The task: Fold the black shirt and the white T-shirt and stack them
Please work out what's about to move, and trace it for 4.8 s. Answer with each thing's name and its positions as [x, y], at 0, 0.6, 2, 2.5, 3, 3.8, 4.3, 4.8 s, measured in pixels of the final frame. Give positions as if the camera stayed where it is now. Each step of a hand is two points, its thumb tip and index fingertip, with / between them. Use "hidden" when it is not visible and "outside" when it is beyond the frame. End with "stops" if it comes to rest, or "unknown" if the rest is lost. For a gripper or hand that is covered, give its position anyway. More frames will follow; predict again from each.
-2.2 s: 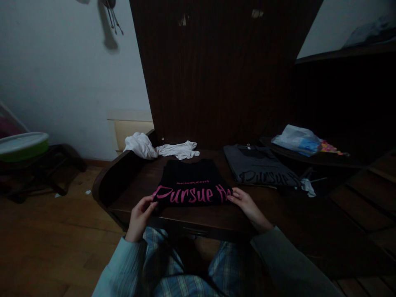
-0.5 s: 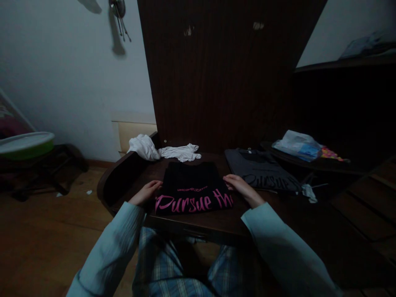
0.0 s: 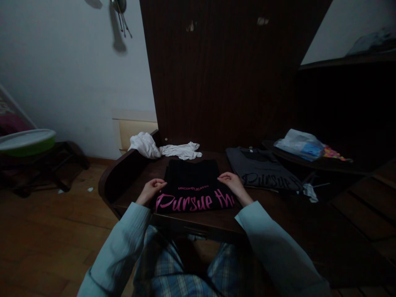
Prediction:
left hand: [169, 184]/[164, 183] [161, 184]/[157, 187] [166, 168]/[168, 165] [167, 170]/[167, 163] [163, 186]/[163, 179] [166, 192]/[163, 182] [165, 193]/[163, 186] [179, 191]/[175, 182]
right hand: [216, 179]/[220, 179] [222, 179]/[225, 181] [215, 170]/[214, 169] [214, 171]/[215, 167] [222, 184]/[223, 176] [221, 189]/[223, 181] [224, 192]/[226, 179] [203, 189]/[205, 180]

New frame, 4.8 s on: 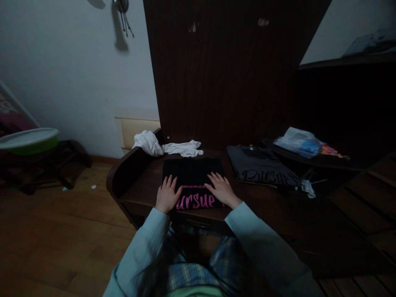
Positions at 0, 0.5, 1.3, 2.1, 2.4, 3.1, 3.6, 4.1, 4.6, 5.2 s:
left hand: [182, 187]/[178, 178] [181, 188]/[176, 179] [170, 159]/[169, 165] [171, 159]/[168, 165] [170, 158]/[168, 163] [172, 160]/[171, 163] [169, 160]/[169, 161] [181, 184]/[183, 172] [173, 185]/[162, 176] [172, 189]/[169, 181]
right hand: [205, 185]/[206, 176] [205, 185]/[207, 176] [204, 186]/[207, 177] [215, 160]/[212, 160] [210, 161]/[211, 161] [210, 162]/[209, 163] [208, 163]/[208, 160] [206, 176]/[211, 168] [216, 183]/[223, 174] [219, 183]/[222, 172]

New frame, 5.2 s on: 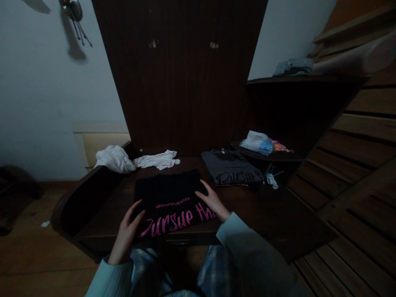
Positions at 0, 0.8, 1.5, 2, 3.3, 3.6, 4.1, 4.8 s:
black shirt with pink lettering: [172, 200] [193, 180] [236, 165] [230, 168] [230, 168] [228, 167] [232, 168] [232, 168]
left hand: [145, 209]/[142, 200] [174, 188]/[171, 178] [221, 169]/[215, 158] [219, 176]/[214, 167] [219, 177]/[215, 168] [214, 172]/[209, 164] [182, 171]/[182, 168] [132, 175]/[123, 169]
right hand: [196, 192]/[199, 179] [210, 167]/[204, 155] [249, 156]/[244, 147] [235, 161]/[232, 152] [236, 158]/[242, 157] [230, 161]/[235, 157] [216, 163]/[212, 159] [193, 187]/[187, 186]

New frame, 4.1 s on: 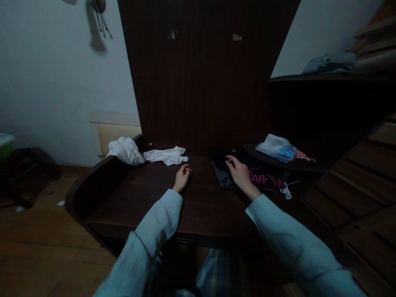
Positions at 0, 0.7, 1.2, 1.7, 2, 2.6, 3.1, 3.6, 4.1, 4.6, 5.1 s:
white T-shirt: [140, 154] [139, 155] [147, 154] [177, 168] [193, 186] [196, 215] [196, 220] [196, 220] [184, 214] [188, 222] [185, 221]
left hand: [190, 169]/[190, 165] [141, 167]/[132, 160] [148, 163]/[149, 162] [179, 182]/[182, 174] [188, 206]/[197, 202] [169, 177]/[170, 167] [184, 184]/[181, 169] [182, 183]/[179, 177] [166, 172]/[166, 170] [180, 186]/[181, 179] [179, 186]/[179, 182]
right hand: [226, 164]/[222, 160] [200, 186]/[194, 184] [199, 187]/[193, 186] [198, 187]/[193, 184] [193, 187]/[191, 181] [190, 195]/[192, 203] [193, 194]/[190, 185] [193, 191]/[192, 188] [197, 185]/[198, 190] [196, 189]/[197, 187] [196, 188]/[194, 190]

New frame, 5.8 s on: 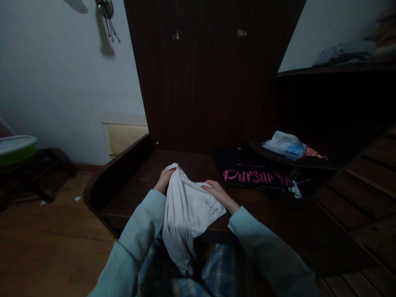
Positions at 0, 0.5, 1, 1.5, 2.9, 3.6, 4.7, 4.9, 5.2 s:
white T-shirt: [187, 208] [195, 202] [212, 197] [200, 204] [186, 199] [182, 204] [179, 205] stops
left hand: [177, 169]/[177, 167] [167, 174]/[166, 173] [166, 177]/[163, 178] [144, 149]/[145, 153] [160, 166]/[151, 154] [159, 177]/[153, 170] stops
right hand: [201, 186]/[203, 187] [237, 155]/[236, 156] [255, 143]/[255, 145] [250, 172]/[252, 174] [205, 161]/[209, 149] [191, 178]/[195, 168] [182, 164]/[179, 165] [183, 160]/[180, 160] [184, 162]/[184, 155]

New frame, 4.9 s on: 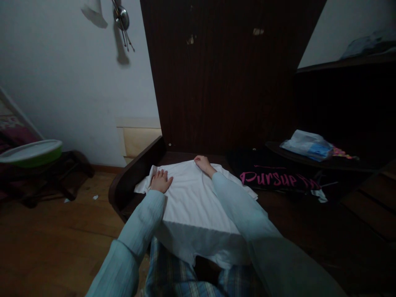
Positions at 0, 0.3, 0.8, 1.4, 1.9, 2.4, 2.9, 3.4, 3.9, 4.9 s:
left hand: [172, 178]/[166, 172] [172, 178]/[166, 172] [172, 178]/[166, 172] [175, 179]/[171, 172] [174, 177]/[171, 170] [173, 177]/[170, 171] [156, 184]/[157, 185] [149, 221]/[147, 225] [141, 221]/[140, 221] unknown
right hand: [197, 161]/[193, 162] [197, 163]/[197, 157] [187, 177]/[191, 169] [190, 177]/[194, 168] [217, 202]/[213, 190] [243, 198]/[229, 191] [234, 198]/[230, 191] stops

